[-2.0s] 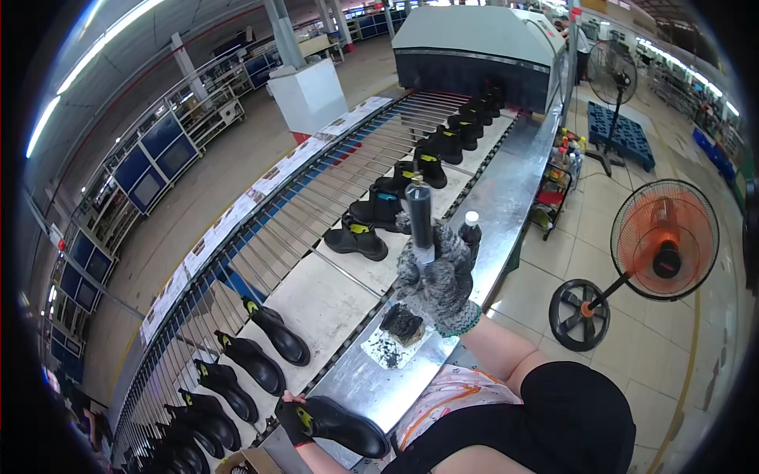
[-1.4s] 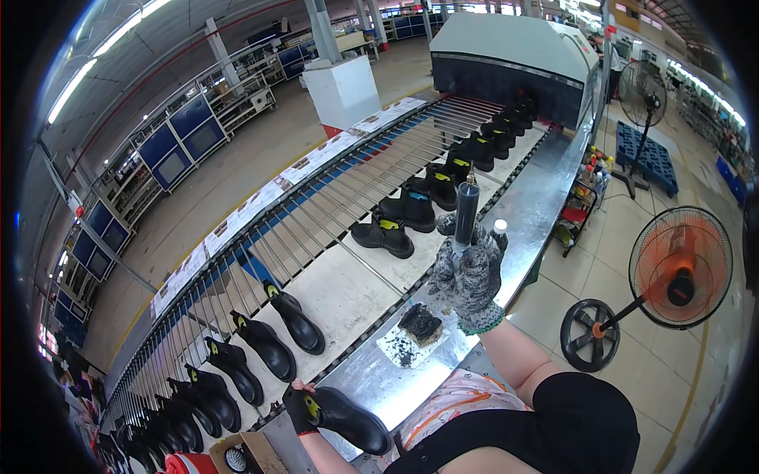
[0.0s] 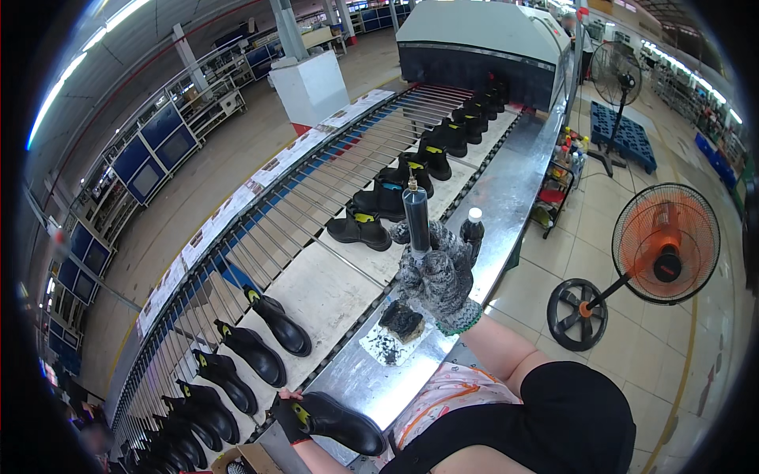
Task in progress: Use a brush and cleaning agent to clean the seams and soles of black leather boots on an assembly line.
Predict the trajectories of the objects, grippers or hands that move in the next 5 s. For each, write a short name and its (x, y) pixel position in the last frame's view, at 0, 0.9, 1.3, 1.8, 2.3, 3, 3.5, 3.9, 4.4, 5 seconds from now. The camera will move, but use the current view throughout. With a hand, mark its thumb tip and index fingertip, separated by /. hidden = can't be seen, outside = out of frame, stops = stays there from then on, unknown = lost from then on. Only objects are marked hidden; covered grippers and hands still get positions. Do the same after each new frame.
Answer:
syringe applicator with black liquid: (416, 220) (454, 210) (452, 232) (445, 342) (454, 329) (453, 316) (459, 317) (458, 317) (455, 319) (465, 356)
black leather ankle boot: (338, 423) (339, 422) (339, 424) (336, 422) (331, 416) (323, 414) stops
left hand: (280, 388)/(294, 397) (284, 385)/(295, 392) (284, 388)/(296, 397) (267, 397)/(300, 396) (245, 417)/(284, 410) (405, 374)/(397, 366) (441, 378)/(437, 368) (437, 365)/(432, 358) (440, 388)/(436, 379) (398, 370)/(386, 353)
right hand: (425, 252)/(400, 232) (432, 247)/(417, 233) (430, 269)/(426, 258) (448, 358)/(457, 353) (458, 350)/(459, 339) (450, 337)/(448, 330) (453, 337)/(453, 333) (452, 338)/(453, 333) (449, 342)/(449, 336) (465, 365)/(464, 353)

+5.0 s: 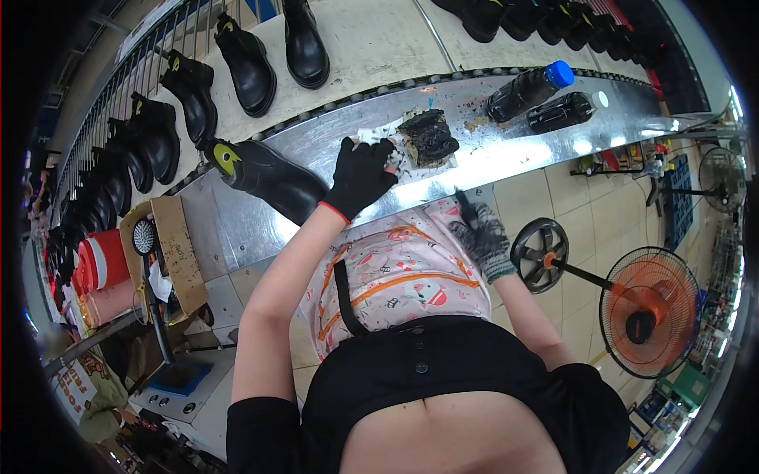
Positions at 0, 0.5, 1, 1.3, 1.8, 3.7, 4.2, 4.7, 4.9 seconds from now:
syringe applicator with black liquid: (466, 210) (527, 199) (454, 185) (457, 179) (456, 178) (345, 135) (307, 157) (311, 171) (316, 178)
black leather ankle boot: (270, 180) (270, 180) (270, 180) (270, 180) (279, 182) (297, 184) (264, 181) (258, 179) (257, 178)
stained white sheet with blackened sponge: (415, 143) (416, 145) (424, 131) (419, 127) stops
left hand: (394, 174)/(395, 145) (410, 170)/(398, 128) (416, 145)/(402, 103) (344, 133)/(335, 111) (185, 147)/(237, 137) (181, 201)/(280, 190) (162, 193)/(229, 178) (163, 193)/(212, 180) (165, 192)/(210, 179)
right hand: (459, 219)/(467, 206) (510, 213)/(519, 203) (450, 209)/(452, 193) (453, 195)/(464, 172) (456, 196)/(466, 176) (415, 195)/(369, 141) (343, 194)/(325, 165) (340, 182)/(323, 178) (347, 184)/(333, 182)

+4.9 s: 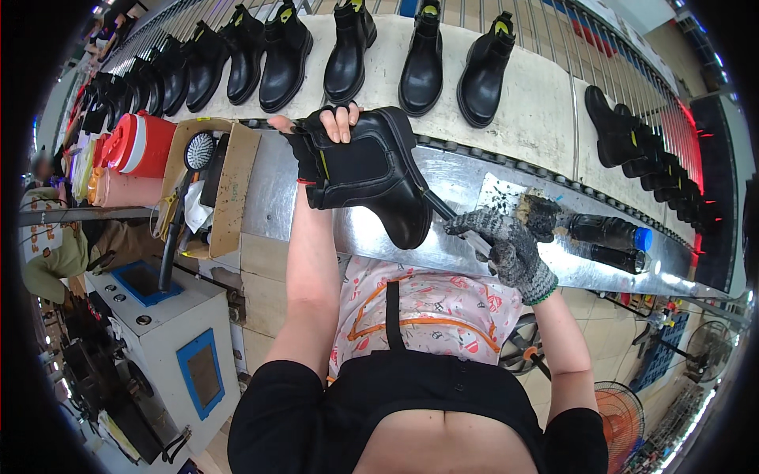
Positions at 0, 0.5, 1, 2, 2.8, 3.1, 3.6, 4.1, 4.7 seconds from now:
syringe applicator with black liquid: (453, 220) (459, 237) (463, 243) (487, 231) (494, 224) (486, 233) (482, 260) (493, 287) (550, 253)
black leather ankle boot: (371, 172) (372, 168) (373, 168) (403, 167) (433, 204) (433, 206) (423, 209) (433, 207) (495, 168)
left hand: (266, 123)/(329, 145) (263, 123)/(323, 132) (260, 117)/(320, 125) (343, 105)/(346, 107) (421, 225)/(379, 204) (417, 241)/(381, 217) (409, 260)/(392, 224) (421, 247)/(405, 211) (480, 186)/(470, 141)
right hand: (491, 251)/(455, 227) (496, 258)/(461, 243) (480, 254)/(466, 238) (531, 234)/(499, 226) (506, 232)/(500, 221) (497, 243)/(487, 232) (533, 253)/(484, 249) (507, 319)/(497, 294) (529, 258)/(538, 246)

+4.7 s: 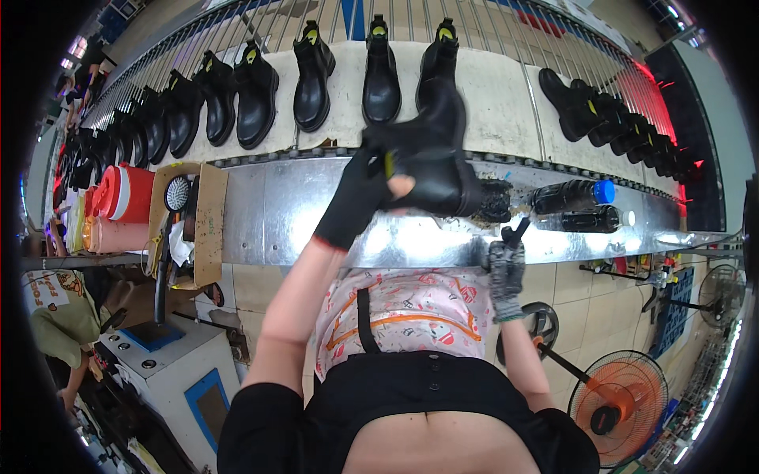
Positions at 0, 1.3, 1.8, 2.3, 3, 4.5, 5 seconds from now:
syringe applicator with black liquid: (517, 235) (489, 241) (485, 253) (472, 223) (426, 212) (399, 243) (420, 237)
black leather ankle boot: (427, 160) (500, 88) stops
black leather ankle boot: (438, 62) (382, 146) (331, 218) (339, 211) hidden (312, 191) (338, 179)
left hand: (413, 178)/(404, 142) (383, 190)/(358, 149) (302, 146)/(330, 143) (290, 145)/(322, 197) unknown
right hand: (496, 243)/(504, 231) (473, 252)/(489, 232) (480, 265)/(500, 244) (479, 259)/(483, 214) (454, 252)/(422, 220) (425, 243)/(402, 241) (477, 217)/(424, 228)

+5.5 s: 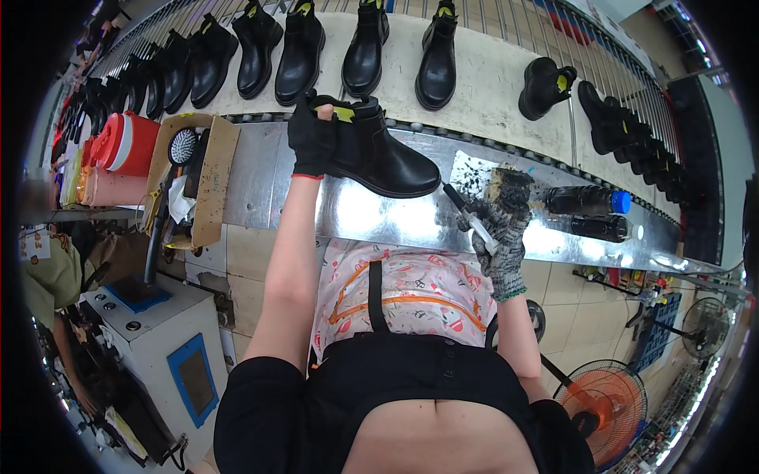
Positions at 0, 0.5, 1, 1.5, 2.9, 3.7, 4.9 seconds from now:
syringe applicator with black liquid: (465, 211) (470, 208) (468, 217) (465, 245) (505, 224) (488, 242) (488, 240)
black leather ankle boot: (377, 154) (383, 175) (399, 194) (410, 202) (496, 94) (513, 76) (513, 76)
left hand: (332, 102)/(317, 96) (364, 164)/(313, 151) (379, 212)/(335, 185) (395, 242)/(381, 205) (490, 100)/(478, 78) (496, 138)/(488, 108) (457, 69)/(427, 51)
right hand: (516, 208)/(477, 205) (510, 206)/(480, 204) (521, 213)/(473, 213) (488, 248)/(468, 242) (487, 232)/(495, 226) (476, 244)/(486, 234) (474, 245)/(491, 230)

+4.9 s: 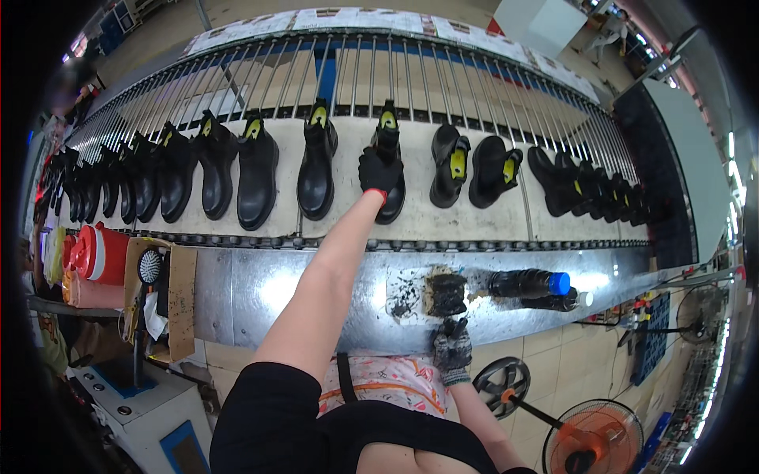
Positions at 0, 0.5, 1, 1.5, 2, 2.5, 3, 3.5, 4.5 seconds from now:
syringe applicator with black liquid: (449, 328) (456, 320) (455, 328) (451, 324) (398, 341) (395, 342) (388, 345) (359, 331) (370, 329)
black leather ankle boot: (387, 168) (335, 288) (312, 318) (296, 372) (289, 399) (287, 395) (276, 388) (262, 333) (277, 286)
left hand: (402, 163)/(371, 148) (344, 284)/(325, 263) (307, 207)/(336, 234) (228, 324)/(298, 323) (240, 360)/(308, 347) (240, 365)/(304, 346) (235, 357)/(299, 342) (196, 285)/(259, 299) (195, 228)/(239, 237)
right hand: (436, 336)/(452, 317) (440, 325)/(448, 315) (447, 342)/(467, 321) (454, 337)/(458, 324) (424, 376)/(398, 354) (426, 377)/(392, 354) (414, 383)/(399, 353) (374, 361)/(366, 334) (408, 311)/(374, 319)

